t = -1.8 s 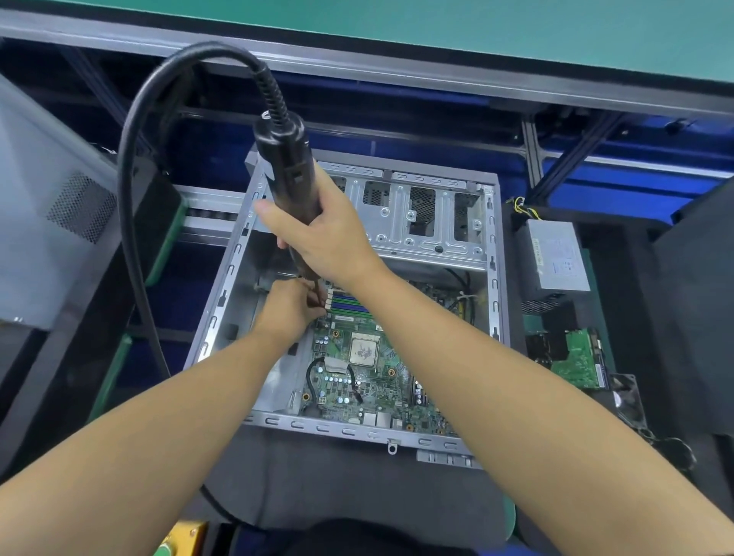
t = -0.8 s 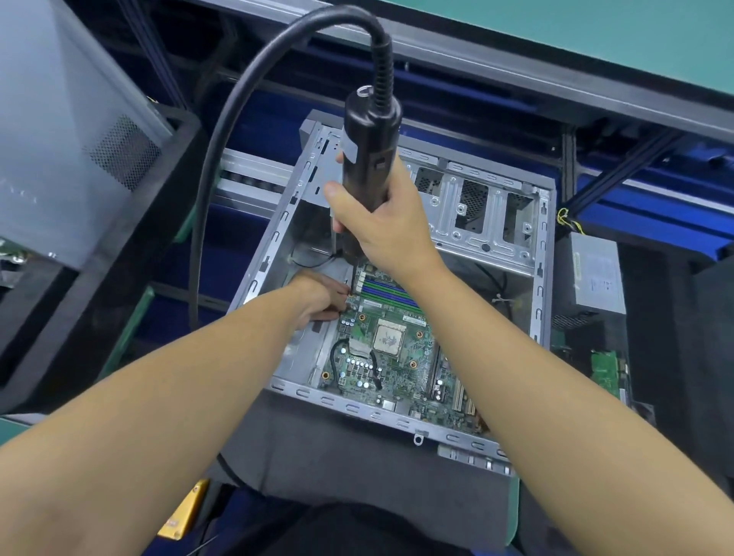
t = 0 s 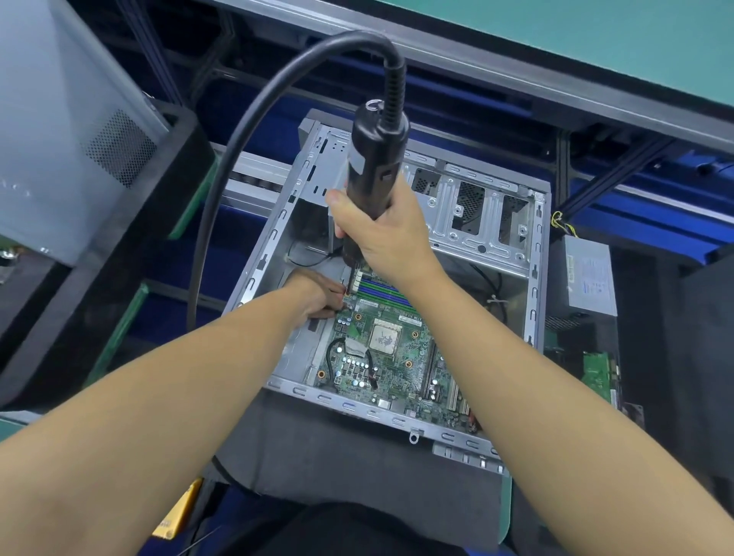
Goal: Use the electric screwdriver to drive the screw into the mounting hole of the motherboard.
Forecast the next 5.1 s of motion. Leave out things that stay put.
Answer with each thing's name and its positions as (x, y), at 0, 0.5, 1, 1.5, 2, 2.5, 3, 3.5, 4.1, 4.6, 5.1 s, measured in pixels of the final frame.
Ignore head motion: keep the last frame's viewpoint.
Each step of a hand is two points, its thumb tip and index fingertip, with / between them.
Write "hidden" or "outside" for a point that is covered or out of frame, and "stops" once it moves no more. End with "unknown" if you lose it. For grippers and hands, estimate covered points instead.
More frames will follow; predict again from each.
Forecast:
black corded electric screwdriver: (370, 183) (367, 178) (407, 119) outside outside outside outside outside outside outside hidden
left hand: (344, 301)/(346, 292) (342, 303)/(346, 294) (340, 275)/(341, 281) (530, 272)/(515, 310) (635, 431)/(631, 449) (551, 461)/(557, 467) (539, 460)/(540, 462) (531, 452)/(535, 444) (538, 453)/(541, 450) (633, 468)/(642, 477) (627, 356)/(641, 365)
right hand: (330, 196)/(344, 191) (323, 193)/(335, 182) (357, 133)/(369, 101) (665, 68)/(709, 53) outside outside outside outside outside outside unknown

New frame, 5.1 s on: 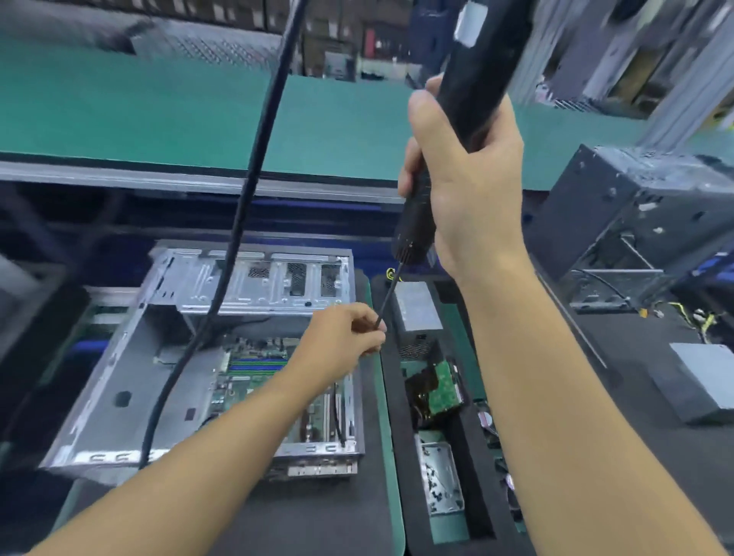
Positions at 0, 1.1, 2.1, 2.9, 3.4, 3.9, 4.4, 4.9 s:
black corded electric screwdriver: (464, 109) (298, 156) (303, 220) (308, 247) (305, 252) (306, 243) (311, 244) (313, 243)
small screw: (376, 328) (277, 340) hidden hidden hidden hidden hidden hidden
left hand: (380, 338)/(382, 340) (283, 345)/(276, 341) (298, 380)/(290, 373) (306, 385)/(306, 379) (304, 388)/(300, 383) (310, 373)/(309, 368) (309, 376)/(307, 371) (309, 368)/(305, 366)
right hand: (411, 104)/(430, 113) (256, 149)/(272, 153) (272, 221)/(284, 224) (281, 255)/(290, 251) (277, 262)/(285, 248) (284, 247)/(291, 239) (287, 248)/(295, 243) (290, 244)/(301, 241)

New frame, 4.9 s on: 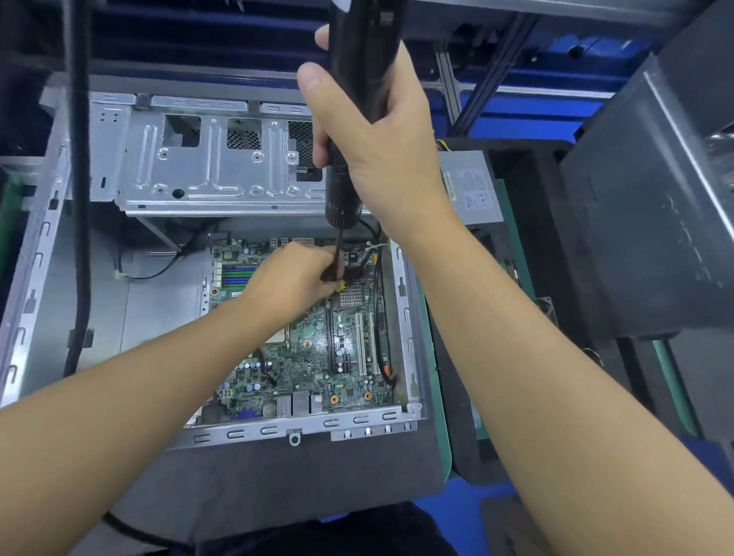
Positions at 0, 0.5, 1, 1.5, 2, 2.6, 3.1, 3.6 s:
black corded electric screwdriver: (358, 80) (374, 82) (357, 86) (339, 104) (356, 130) (339, 140) (337, 144) (338, 150)
left hand: (337, 282)/(332, 280) (347, 287)/(346, 282) (345, 286)/(342, 280) (332, 289)/(331, 280) (327, 292)/(330, 273) (331, 287)/(323, 276) (323, 298)/(321, 267) (311, 294)/(307, 258)
right hand: (313, 82)/(330, 75) (326, 87)/(339, 76) (312, 93)/(324, 76) (290, 112)/(301, 84) (311, 146)/(322, 110) (289, 151)/(301, 117) (284, 169)/(295, 142) (283, 177)/(301, 159)

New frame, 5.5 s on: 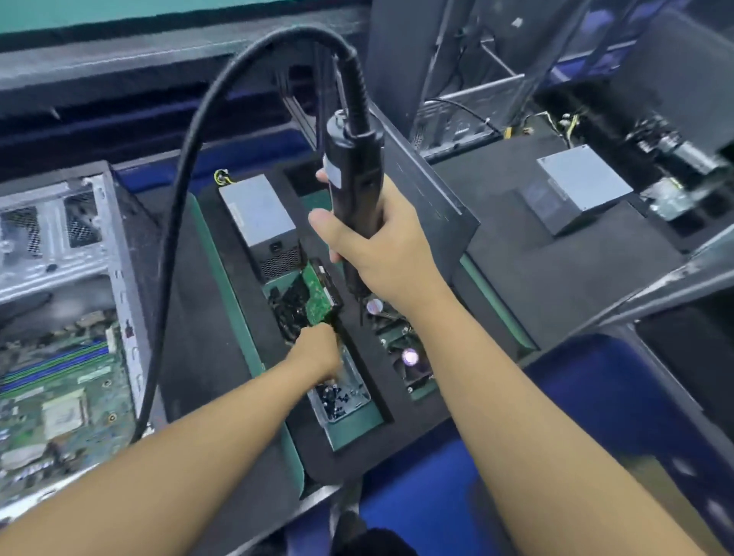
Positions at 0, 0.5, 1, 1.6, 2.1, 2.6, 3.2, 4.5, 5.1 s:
black corded electric screwdriver: (357, 201) (386, 210) (378, 224) outside hidden hidden outside outside outside
small screw: hidden hidden hidden hidden (71, 287) (1, 311) (30, 316) hidden hidden
left hand: (325, 362)/(328, 365) (332, 357)/(332, 359) (337, 353)/(339, 359) (273, 266)/(267, 257) (68, 293)/(65, 280) (5, 321)/(0, 310) (33, 320)/(29, 295) (114, 365)/(82, 375) (146, 337)/(142, 333)
right hand: (316, 211)/(328, 191) (350, 221)/(355, 204) (344, 235)/(349, 218) (32, 6)/outside unknown

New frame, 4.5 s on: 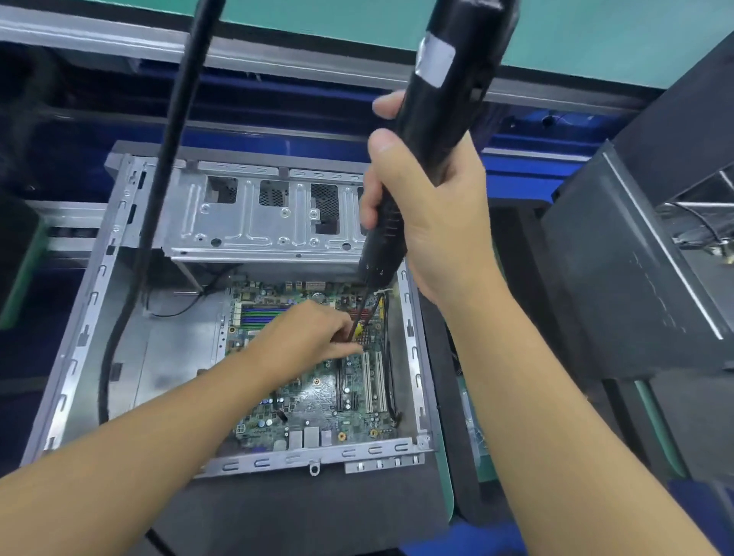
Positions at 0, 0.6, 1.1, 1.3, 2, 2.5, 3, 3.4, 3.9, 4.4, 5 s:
black corded electric screwdriver: (430, 128) (434, 159) (406, 224) (403, 222) (388, 227) (393, 216) (395, 225) (429, 146) (712, 29) outside (675, 326)
left hand: (363, 347)/(337, 344) (376, 327)/(371, 322) (373, 319)/(367, 301) (374, 319)/(366, 303) (380, 322)/(368, 316) (361, 316)/(373, 307) (357, 317)/(372, 311) (376, 343)/(382, 320) (363, 284)/(353, 305) (527, 327)/(501, 346) (483, 403)/(489, 410)
right hand: (374, 145)/(379, 119) (384, 175)/(396, 146) (359, 228)/(377, 199) (354, 228)/(370, 200) (345, 230)/(363, 211) (349, 222)/(367, 208) (349, 231)/(365, 207) (359, 162)/(386, 125) (598, 35)/(624, 31) (725, 210)/(718, 194) (640, 315)/(660, 301)

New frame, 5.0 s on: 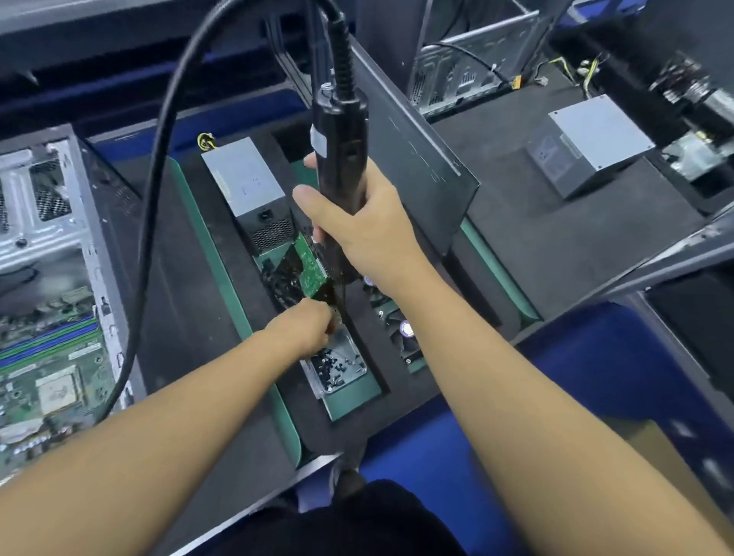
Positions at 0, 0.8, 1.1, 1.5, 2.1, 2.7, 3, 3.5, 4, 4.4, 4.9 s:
black corded electric screwdriver: (342, 183) (369, 199) (369, 207) (348, 184) (235, 127) hidden hidden hidden outside outside outside
small screw: hidden hidden hidden hidden hidden (106, 264) (14, 301) (12, 328) (7, 333) (82, 407) (122, 429)
left hand: (316, 335)/(325, 339) (334, 360)/(342, 357) (336, 360)/(343, 359) (351, 347)/(352, 347) (334, 316)/(327, 318) (132, 271)/(118, 260) (23, 311)/(15, 294) (22, 332)/(7, 312) (22, 338)/(7, 318) (88, 411)/(82, 403) (116, 428)/(136, 420)
right hand: (296, 187)/(307, 162) (330, 208)/(338, 191) (334, 218)/(345, 208) (307, 197)/(320, 182) (162, 145)/(189, 117) unknown

